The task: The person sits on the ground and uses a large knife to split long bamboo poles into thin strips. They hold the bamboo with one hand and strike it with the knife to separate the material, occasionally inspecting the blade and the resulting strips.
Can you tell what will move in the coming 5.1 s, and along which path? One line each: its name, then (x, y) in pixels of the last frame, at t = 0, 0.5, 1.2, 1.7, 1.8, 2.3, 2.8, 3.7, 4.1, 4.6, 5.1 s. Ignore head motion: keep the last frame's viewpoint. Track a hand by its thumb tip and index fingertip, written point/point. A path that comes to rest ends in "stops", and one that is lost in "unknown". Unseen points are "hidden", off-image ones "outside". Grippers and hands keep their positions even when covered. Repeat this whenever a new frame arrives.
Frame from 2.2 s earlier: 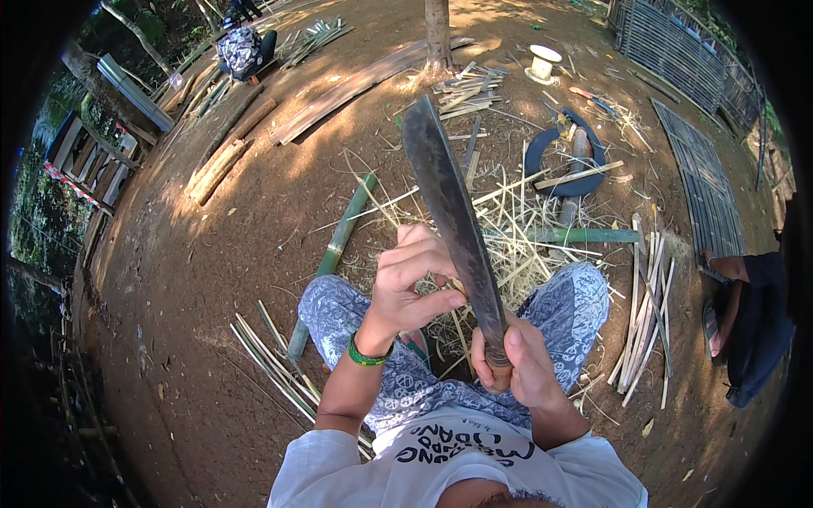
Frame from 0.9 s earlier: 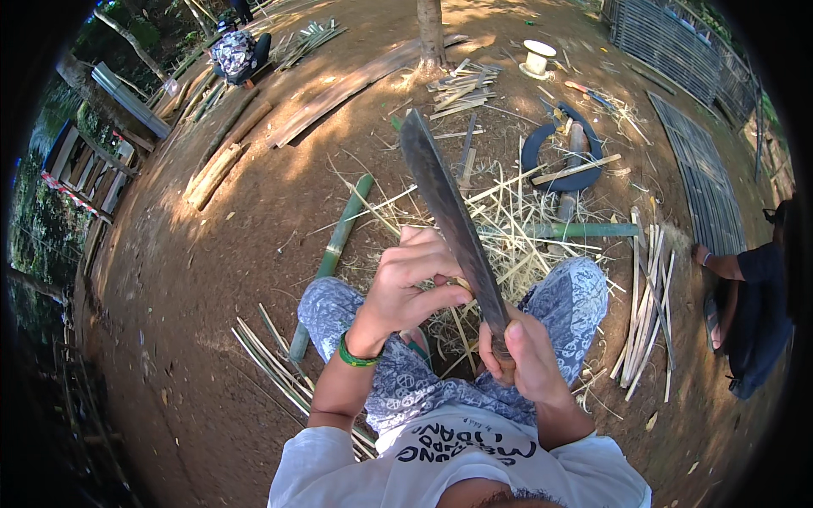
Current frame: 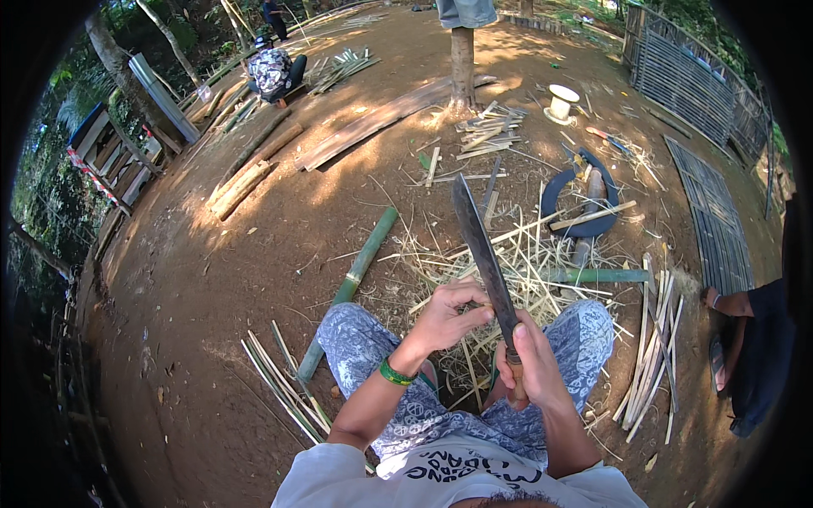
machete with wooden handle: (492, 279) (488, 276) (490, 272) (485, 271) (486, 267) (486, 262) (487, 260) (487, 248) (490, 242) stops
long bamboo strip: (473, 306) (472, 302) (471, 299) (468, 297) (469, 295) (464, 291) (468, 285) (465, 272) stops
left hand: (494, 316)/(489, 310) (492, 311)/(490, 306) (493, 307)/(490, 303) (491, 303)/(489, 299) (492, 301)/(490, 298) (490, 297)/(487, 295) (487, 288)/(485, 288) (482, 274)/(481, 276) (481, 272)/(482, 271) stops
right hand: (520, 322)/(494, 323) (519, 315)/(496, 323) (519, 314)/(497, 316) (516, 309)/(493, 316) (518, 306)/(494, 315) (514, 301)/(491, 308) (514, 295)/(491, 295) (519, 279)/(502, 315) (516, 276)/(495, 310) (516, 277)/(485, 281) (511, 273)/(485, 277)

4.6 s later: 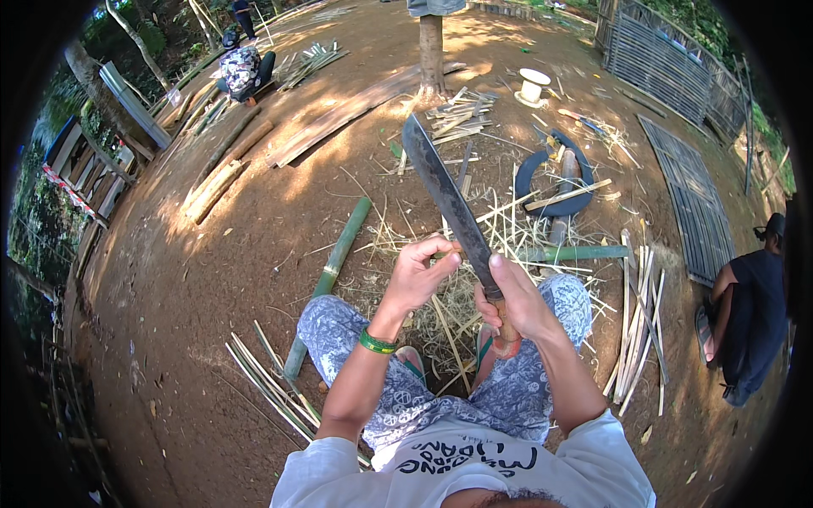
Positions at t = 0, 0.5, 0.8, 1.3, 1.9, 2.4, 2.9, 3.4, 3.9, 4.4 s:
machete with wooden handle: (465, 227) (463, 222) (461, 219) (461, 215) (461, 216) (460, 213) (457, 211) (459, 215) (461, 220) (455, 208)
left hand: (458, 256)/(457, 257) (455, 251)/(455, 254) (456, 250)/(459, 252) (457, 248)/(459, 249) (454, 245)/(455, 249) stops
right hand: (492, 256)/(462, 262) (486, 252)/(461, 259) (490, 247)/(460, 253) (489, 247)/(462, 252) (487, 241)/(461, 254) (487, 239)/(458, 246) (486, 239)/(459, 246) (482, 243)/(460, 245) (485, 242)/(458, 252) (478, 243)/(462, 237)

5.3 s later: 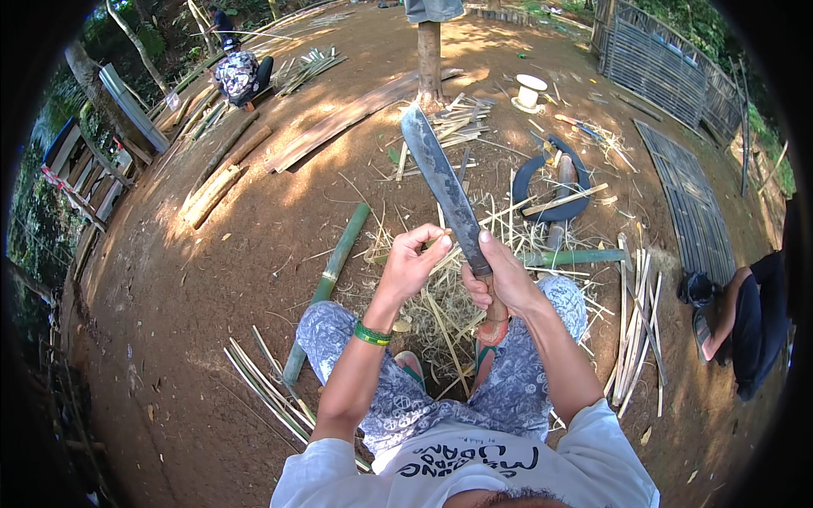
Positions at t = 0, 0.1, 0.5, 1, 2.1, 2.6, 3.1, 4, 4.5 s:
machete with wooden handle: (460, 218) (455, 211) (474, 212) (474, 209) (479, 234) (490, 245) (461, 257) (471, 263) (474, 266)
long bamboo strip: (431, 243) (433, 241) (442, 240) (441, 241) (446, 258) (439, 259) (438, 270) (443, 272) (446, 275)
left hand: (449, 239)/(451, 243) (452, 239)/(453, 241) (462, 239)/(464, 242) (464, 242)/(466, 243) (467, 257)/(464, 261) (452, 262)/(450, 264) (456, 274)/(452, 269) (462, 279)/(456, 274) (467, 282)/(462, 275)
right hand: (478, 236)/(454, 240) (480, 237)/(459, 239) (494, 232)/(479, 264) (496, 234)/(482, 264) (508, 256)/(493, 293) (509, 295)/(486, 282) (492, 290)/(466, 272) (504, 288)/(483, 326) (507, 286)/(493, 338)

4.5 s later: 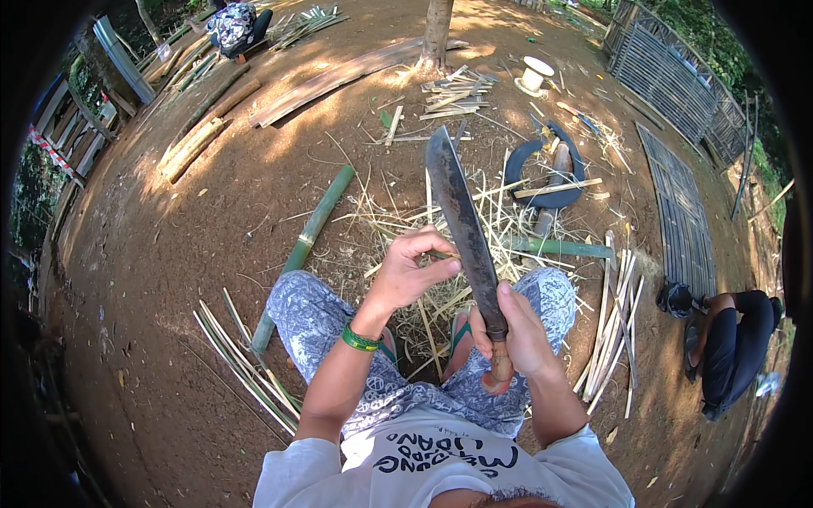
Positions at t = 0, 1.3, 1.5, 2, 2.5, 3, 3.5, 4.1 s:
machete with wooden handle: (473, 251) (481, 243) (484, 242) (482, 231) (474, 219) (467, 217) (458, 212) (447, 208)
long bamboo strip: (438, 255) (453, 253) (451, 254) (445, 240) (438, 229) (432, 229) (435, 230) (427, 235)
left hand: (460, 266)/(455, 258) (468, 267)/(465, 260) (469, 264)/(467, 259) (468, 246)/(465, 249) (457, 230)/(457, 236) (455, 230)/(453, 235) (454, 228)/(451, 234) (446, 249)/(439, 225)
right hand: (507, 278)/(485, 332) (506, 277)/(490, 319) (506, 275)/(489, 312) (499, 262)/(474, 274) (494, 241)/(484, 291) (491, 240)/(482, 285) (480, 234)/(473, 274) (471, 242)/(451, 271)

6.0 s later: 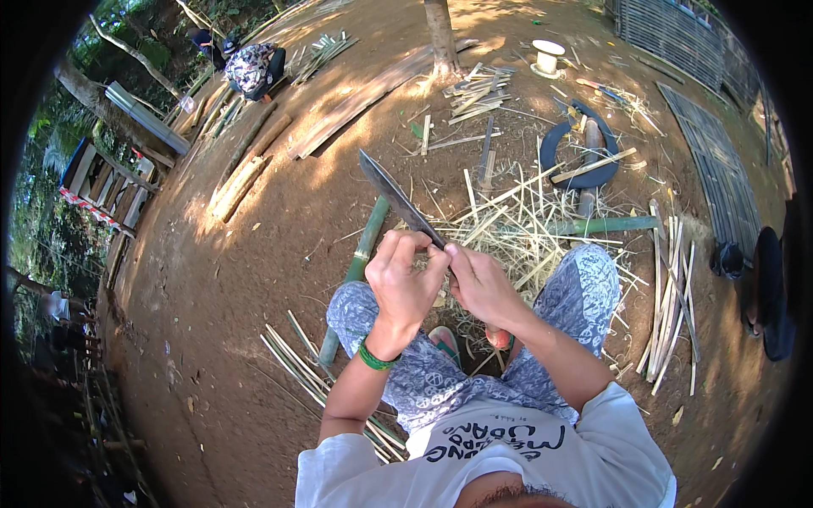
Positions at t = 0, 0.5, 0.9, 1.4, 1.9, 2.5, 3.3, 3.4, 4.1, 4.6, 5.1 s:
machete with wooden handle: (428, 234) (437, 227) (478, 205) (423, 251) (431, 256) (426, 263) (410, 253) (422, 260) (467, 280) (487, 245) (507, 185)
long bamboo strip: (423, 251) (420, 236) (433, 224) (443, 225) (453, 217) (422, 187) (406, 226) (415, 230) (396, 230) (420, 193) (447, 217)
thin split-off bamboo strip: hidden hidden hidden hidden hidden hidden hidden hidden hidden (401, 186) (433, 215)
left hand: (429, 246)/(424, 243) (404, 247)/(399, 244) (401, 253)/(402, 243) (413, 252)/(408, 249) (438, 220)/(461, 186) (439, 177)/(441, 193) (310, 229)/(359, 214) (350, 202)/(382, 206) (209, 348)/(276, 308) (248, 294)/(286, 252) (293, 341)/(328, 289)
right hand: (451, 249)/(443, 264) (457, 235)/(450, 264) (495, 212)/(468, 231) (430, 272)/(435, 269) (433, 272)/(437, 279) (439, 300)/(441, 282) (434, 299)/(454, 301) (441, 297)/(459, 300) (470, 305)/(481, 314) (476, 270)/(465, 284) (486, 181)/(483, 189)

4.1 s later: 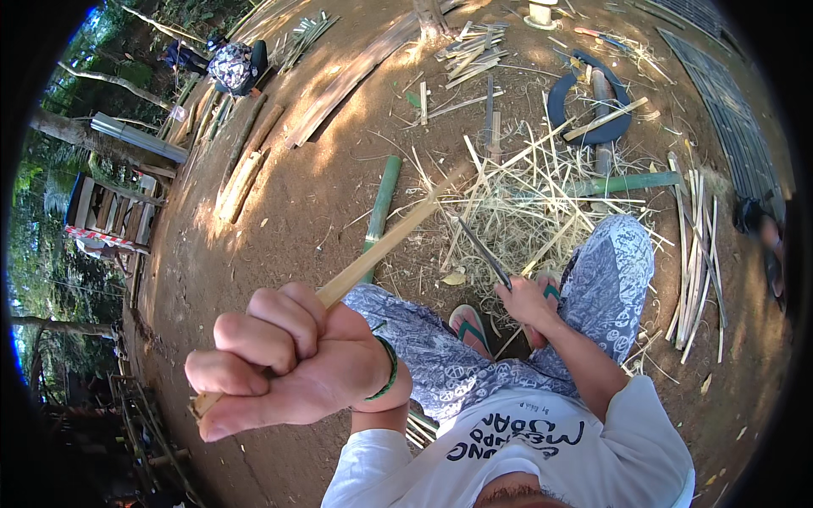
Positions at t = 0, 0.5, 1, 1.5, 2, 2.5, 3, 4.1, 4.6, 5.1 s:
machete with wooden handle: (488, 257) (506, 220) (522, 153) (587, 127) (614, 92) (517, 160) (535, 132) (491, 248) (510, 158) (515, 129)
long bamboo strip: (387, 241) (417, 181) (455, 203) (515, 175) (567, 151) (513, 109) (534, 115) (500, 136) (513, 165) (512, 182)
thin split-off bamboo strip: hidden (394, 176) (437, 206) (351, 175) hidden hidden hidden hidden hidden hidden
left hand: (200, 411)/(260, 356) (239, 329)/(270, 276) (295, 371)/(324, 310) (288, 219)/(288, 199) (511, 282)/(524, 249) (507, 268)/(498, 222) (521, 299)/(509, 251) (503, 292)/(490, 253) (508, 319)/(498, 278) (509, 335)/(506, 301)
right hand: (493, 284)/(505, 291) (496, 250)/(485, 264) (497, 151)/(495, 160) (546, 141)/(551, 142) (580, 139)/(575, 126) (549, 212)/(555, 195) (573, 182)/(579, 182) (549, 216)/(554, 209) (554, 180)/(562, 173) (558, 148)/(557, 145)

